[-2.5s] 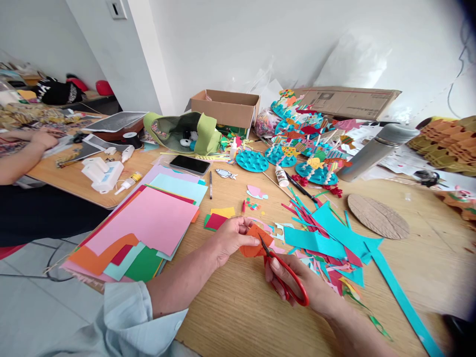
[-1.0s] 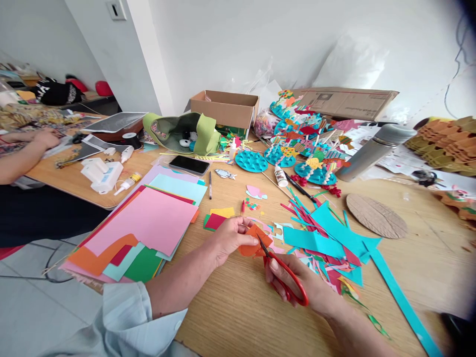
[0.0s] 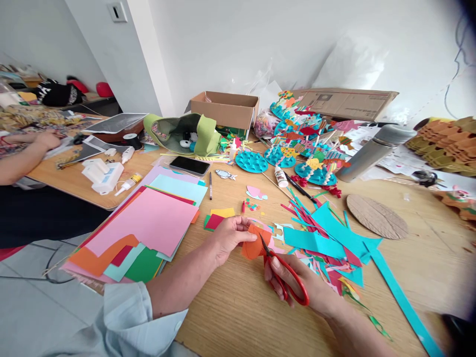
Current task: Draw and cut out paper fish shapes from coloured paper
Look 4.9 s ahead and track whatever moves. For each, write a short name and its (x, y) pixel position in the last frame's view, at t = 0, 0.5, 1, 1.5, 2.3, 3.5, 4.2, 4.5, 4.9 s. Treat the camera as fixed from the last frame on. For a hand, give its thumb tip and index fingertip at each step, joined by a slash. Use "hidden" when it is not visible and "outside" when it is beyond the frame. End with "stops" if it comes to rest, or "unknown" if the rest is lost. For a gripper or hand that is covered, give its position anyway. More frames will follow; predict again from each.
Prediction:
red-handled scissors: (279, 267) (281, 265) (281, 266) (283, 268) (285, 266) (288, 270) stops
small orange paper piece: (255, 243) (259, 245) (260, 246) (261, 249) (263, 245) (266, 250) stops
left hand: (262, 239)/(260, 228) (264, 241)/(261, 230) (262, 239)/(262, 237) (264, 243)/(257, 240) (265, 239)/(257, 243) stops
right hand: (269, 257)/(269, 281) (271, 254)/(271, 280) (271, 255)/(269, 281) (273, 258)/(269, 281) (271, 259)/(272, 279) (267, 271)/(275, 285) (267, 276)/(276, 286) stops

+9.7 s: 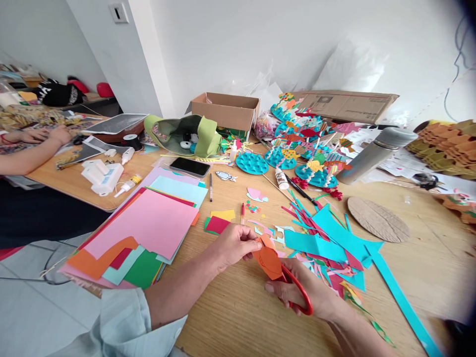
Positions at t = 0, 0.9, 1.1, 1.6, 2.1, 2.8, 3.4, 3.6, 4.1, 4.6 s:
red-handled scissors: (289, 277) (288, 276) (288, 276) (288, 275) (288, 276) (287, 275) (287, 275) (288, 275) (289, 271) (285, 264)
small orange paper piece: (268, 258) (266, 258) (266, 258) (267, 258) (267, 260) (267, 260) (267, 261) (267, 261) (270, 254) (261, 246)
left hand: (265, 246)/(258, 249) (266, 244)/(259, 247) (265, 244)/(260, 248) (265, 243)/(260, 248) (265, 246)/(258, 250) (264, 244)/(259, 248) (265, 245)/(260, 250) (266, 244)/(260, 249) (268, 250)/(260, 252) (262, 239)/(264, 238)
right hand: (262, 291)/(271, 286) (261, 289)/(272, 286) (261, 288)/(271, 285) (262, 287)/(269, 284) (262, 290)/(272, 286) (262, 288)/(272, 285) (263, 289)/(269, 285) (262, 287)/(269, 284) (264, 280)/(273, 282) (263, 270)/(277, 279)

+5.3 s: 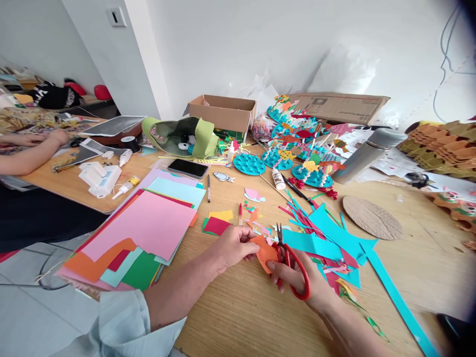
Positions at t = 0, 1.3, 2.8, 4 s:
red-handled scissors: (287, 258) (292, 253) (276, 268) (275, 267)
small orange paper piece: (265, 253) (264, 240) (248, 229) (248, 229)
left hand: (263, 249)/(262, 248) (274, 251)/(271, 252) (263, 234)/(261, 236) (265, 235)/(262, 238)
right hand: (264, 263)/(272, 269) (270, 251)/(277, 270) (264, 263)/(270, 282) (258, 267)/(272, 284)

